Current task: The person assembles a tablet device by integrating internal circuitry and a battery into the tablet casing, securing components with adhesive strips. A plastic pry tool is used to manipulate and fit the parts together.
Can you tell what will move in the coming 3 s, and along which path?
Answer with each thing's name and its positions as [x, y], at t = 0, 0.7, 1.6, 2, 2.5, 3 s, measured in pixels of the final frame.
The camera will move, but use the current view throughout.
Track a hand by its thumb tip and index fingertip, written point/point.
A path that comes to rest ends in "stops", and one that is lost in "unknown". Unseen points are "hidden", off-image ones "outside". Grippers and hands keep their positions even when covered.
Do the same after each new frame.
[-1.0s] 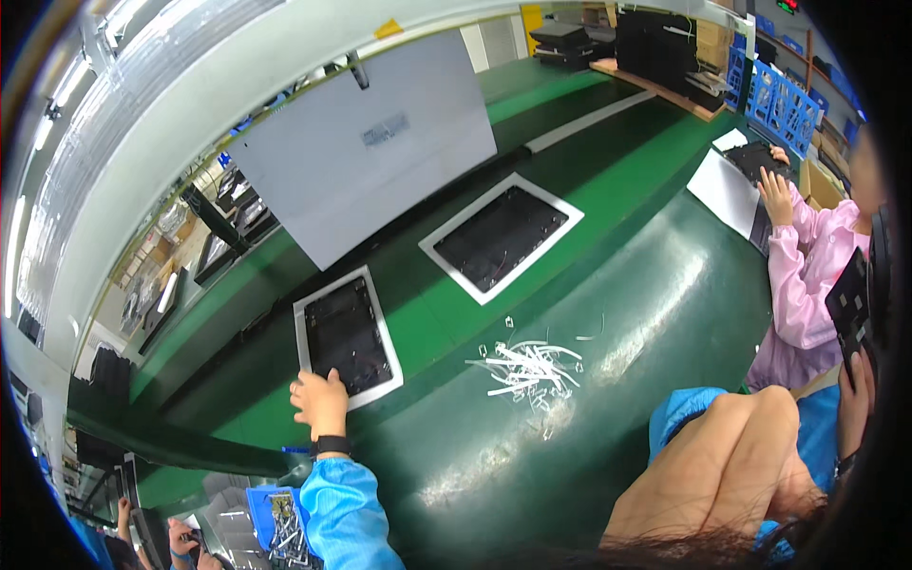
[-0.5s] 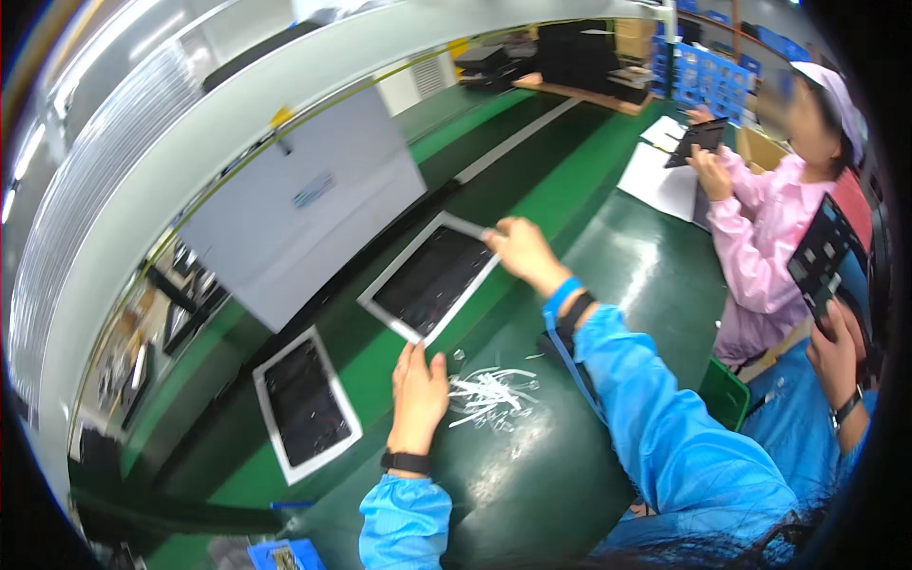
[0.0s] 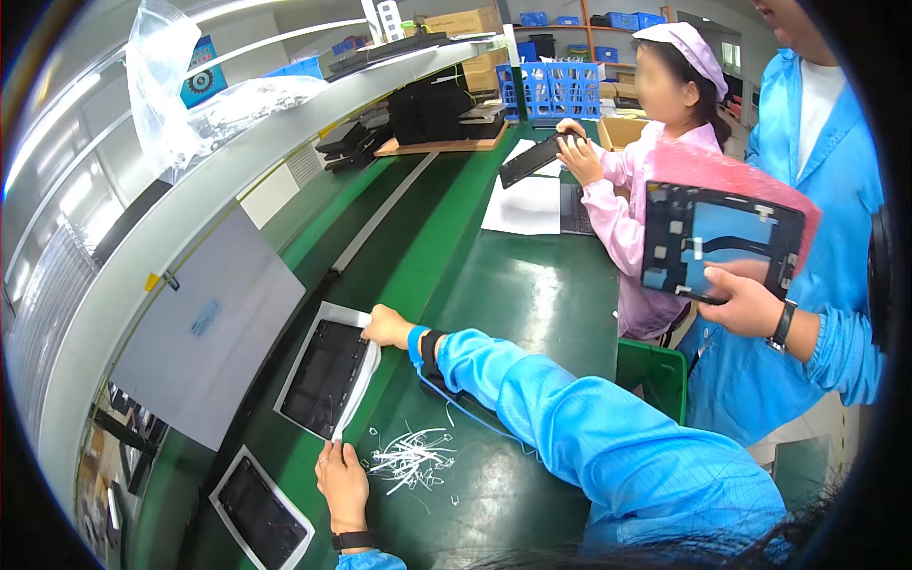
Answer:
black tablet casing on white sheet: [326, 375] [292, 527] outside outside outside outside
left hand: [345, 446]/[337, 441] [313, 504]/[309, 481] outside outside outside outside
right hand: [363, 334]/[366, 329] [417, 508]/[391, 474] [492, 528]/[448, 505] [415, 522]/[387, 511] [390, 516]/[372, 508] [350, 545]/[324, 530]

